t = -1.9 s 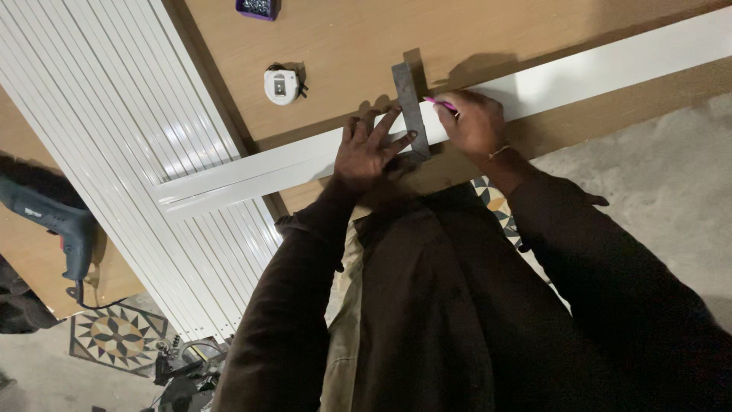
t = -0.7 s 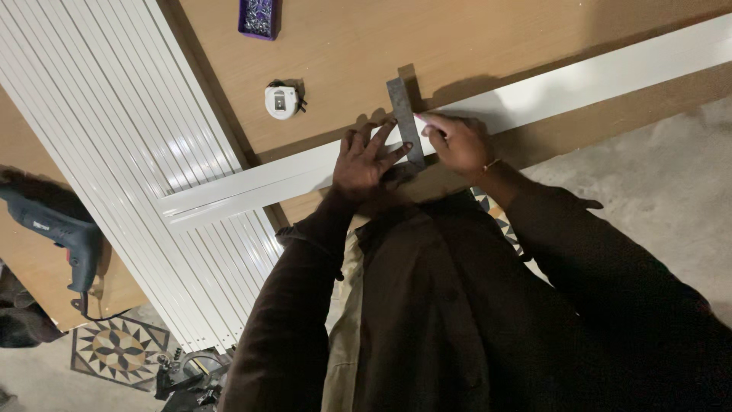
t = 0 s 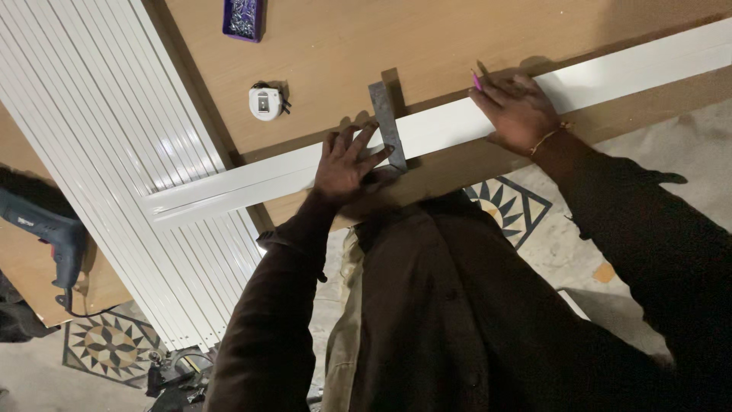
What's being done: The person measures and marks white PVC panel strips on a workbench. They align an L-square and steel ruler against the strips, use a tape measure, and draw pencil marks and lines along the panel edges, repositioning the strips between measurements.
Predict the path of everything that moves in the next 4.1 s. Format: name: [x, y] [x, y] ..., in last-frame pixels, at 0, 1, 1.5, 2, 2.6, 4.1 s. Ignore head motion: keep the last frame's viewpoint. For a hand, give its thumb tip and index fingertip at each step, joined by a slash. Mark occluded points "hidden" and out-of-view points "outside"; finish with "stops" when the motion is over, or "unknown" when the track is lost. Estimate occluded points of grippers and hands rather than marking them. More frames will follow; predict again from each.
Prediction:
steel L-square: [388, 129] [426, 119] [425, 118] [427, 118] [427, 117] [406, 124]
pink pencil: [477, 82] [474, 86] [474, 81] [445, 120] [455, 151] [474, 88]
white PVC strip: [435, 118] [452, 114] [451, 112] [457, 109] [456, 109] [442, 116]
white PVC strip: [439, 137] [456, 133] [454, 131] [450, 132] [457, 128] [446, 134]
left hand: [385, 178]/[389, 148] [417, 178]/[430, 137] [417, 175]/[429, 136] [422, 171]/[432, 135] [423, 170]/[432, 136] [395, 163]/[409, 142]
right hand: [488, 139]/[475, 87] [484, 140]/[470, 91] [479, 132]/[472, 90] [452, 136]/[444, 120] [453, 154]/[448, 141] [482, 138]/[468, 89]

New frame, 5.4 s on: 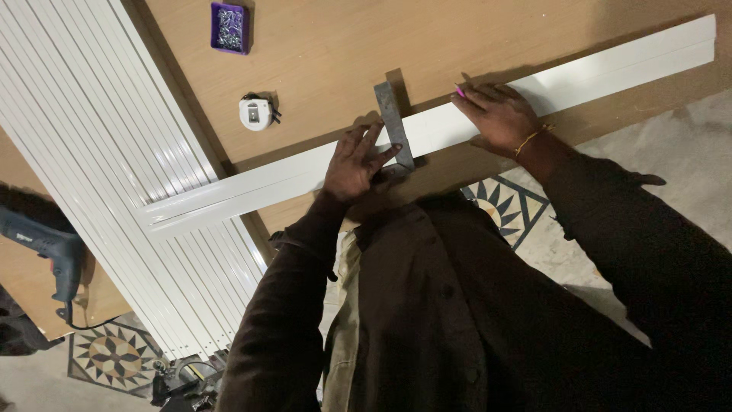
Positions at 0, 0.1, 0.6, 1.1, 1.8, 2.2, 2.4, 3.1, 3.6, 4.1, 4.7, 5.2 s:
steel L-square: [393, 129] [394, 129] [395, 128] [396, 129] [395, 126] [382, 138] [358, 140] [377, 87] [381, 80] stops
pink pencil: [461, 92] [461, 91] [412, 113] [417, 123] [418, 139] [463, 107] [460, 100] [450, 74] [451, 73] [451, 79] [416, 119] [446, 108]
white PVC strip: [430, 120] [430, 120] [427, 119] [427, 118] [429, 118] [425, 120] [414, 123] [418, 103] stops
white PVC strip: [435, 138] [435, 138] [423, 142] [422, 141] [434, 134] [429, 140] [420, 142] [426, 140] stops
left hand: [383, 162]/[398, 149] [384, 165]/[399, 148] [385, 170]/[399, 148] [392, 183]/[400, 147] [385, 167]/[401, 146] [375, 189]/[378, 171] [355, 195]/[359, 177] [374, 135]/[382, 116] [382, 137]/[386, 108] [384, 135]/[389, 110] [382, 133]/[390, 110] [381, 130]/[382, 110]
right hand: [472, 141]/[456, 94] [471, 139]/[457, 93] [418, 119]/[417, 112] [426, 143]/[417, 129] [420, 159]/[414, 142] [470, 120]/[461, 114] [449, 113]/[448, 90] [447, 103]/[446, 89] [449, 103]/[447, 86] [455, 98]/[447, 80] [417, 126]/[412, 119] [449, 127]/[441, 113]

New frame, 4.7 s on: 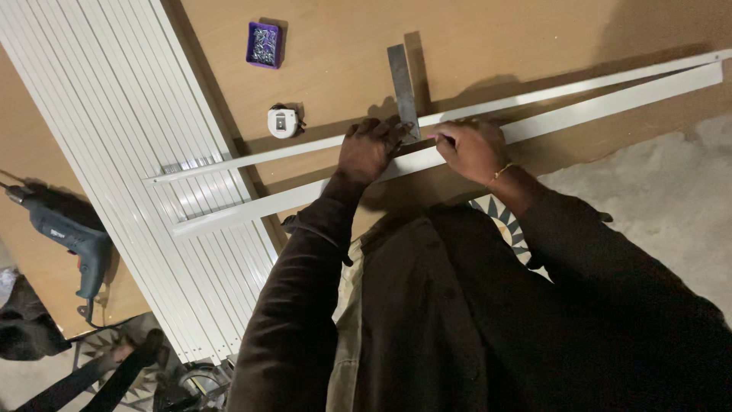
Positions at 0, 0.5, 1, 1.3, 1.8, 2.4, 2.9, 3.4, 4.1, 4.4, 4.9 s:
steel L-square: [404, 97] [404, 100] [287, 137] [291, 172] [378, 123] [358, 135] [358, 135] [368, 130] [379, 123] stops
pink pencil: [435, 133] [462, 123] [450, 96] [443, 102] [428, 110] hidden hidden hidden [482, 102] [483, 101] [475, 100]
white PVC strip: [435, 119] [435, 119] [417, 127] [415, 128] [416, 131] [403, 142] [405, 142] [424, 136] stops
white PVC strip: [432, 158] [432, 158] [422, 143] [418, 137] [417, 140] [403, 152] [405, 151] [424, 145] stops
left hand: [401, 146]/[409, 124] [400, 143]/[401, 125] [326, 169]/[307, 168] [325, 204]/[310, 199] [376, 162]/[379, 145] [359, 176]/[364, 156] [360, 176]/[364, 155] [368, 174]/[372, 153] [371, 176]/[384, 147] [379, 175]/[387, 147] [379, 175]/[385, 148]
right hand: [435, 139]/[430, 133] [466, 141]/[458, 128] [467, 149]/[450, 104] [463, 138]/[444, 109] [439, 143]/[421, 113] [645, 74]/[696, 54] [646, 67]/[704, 49] unknown

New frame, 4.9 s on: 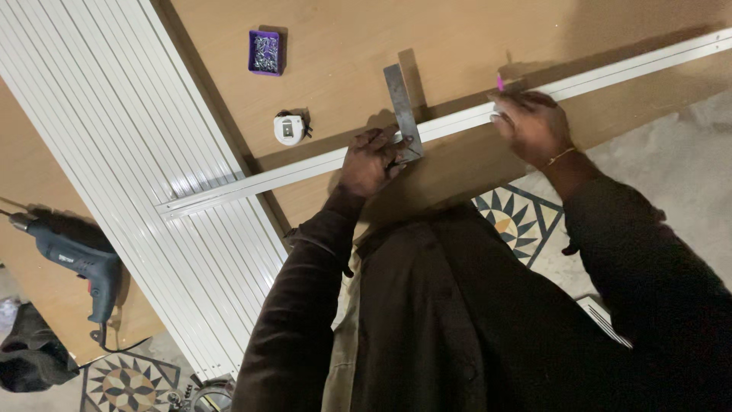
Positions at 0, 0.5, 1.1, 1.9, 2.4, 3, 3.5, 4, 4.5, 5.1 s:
steel L-square: [404, 114] [403, 117] [403, 115] [419, 109] [441, 97] [439, 97] [433, 78] [430, 75] [436, 100] [381, 43]
pink pencil: [501, 84] [425, 131] [430, 126] [497, 88] [494, 87] [462, 109] [435, 126] [426, 114] [442, 76] [495, 78]
white PVC strip: [446, 120] [446, 121] [448, 117] [442, 123] [433, 128] [428, 128] stops
white PVC strip: [448, 129] [448, 129] [451, 126] [445, 132] [435, 137] [430, 137] stops
left hand: [402, 169]/[408, 140] [400, 169]/[411, 138] [402, 167]/[412, 138] [416, 164]/[423, 135] [439, 157]/[446, 127] [438, 156]/[446, 129] [435, 154]/[446, 134] [435, 154]/[445, 134] [432, 151]/[434, 131] [380, 80]/[377, 59]
right hand: [494, 118]/[488, 97] [438, 148]/[427, 131] [439, 145]/[428, 127] [506, 116]/[494, 96] [502, 118]/[493, 98] [491, 101]/[480, 94] [429, 123]/[425, 116] [426, 121]/[413, 106] [442, 84]/[441, 71] [497, 90]/[486, 84]

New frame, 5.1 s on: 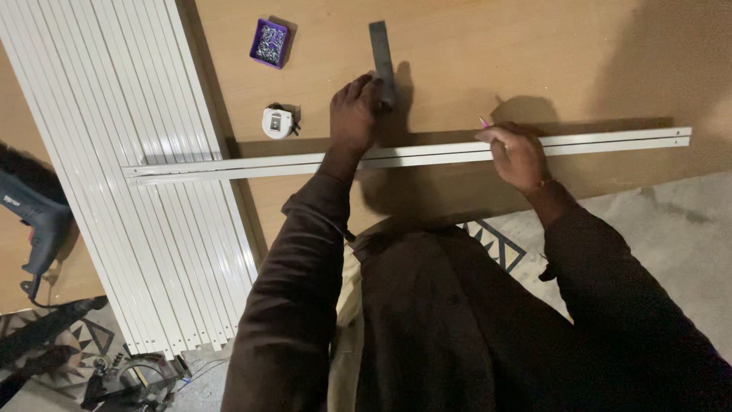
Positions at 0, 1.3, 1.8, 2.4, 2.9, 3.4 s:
steel L-square: [383, 69] [391, 99] stops
pink pencil: [485, 124] hidden outside hidden outside outside
white PVC strip: [412, 150] [575, 23] outside hidden hidden hidden
white PVC strip: [412, 161] [436, 58] outside outside hidden hidden
right hand: [484, 135]/[475, 127] [488, 133]/[511, 89] outside unknown

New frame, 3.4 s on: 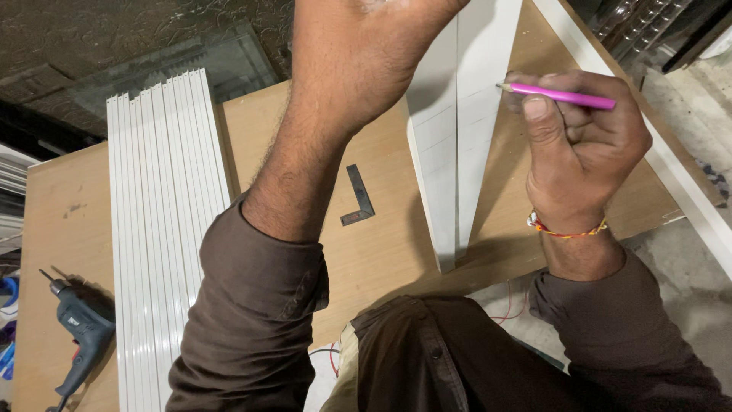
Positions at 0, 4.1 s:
pink pencil: [557, 95] [544, 80]
right hand: [533, 97]/[554, 81] [564, 88]/[553, 83]

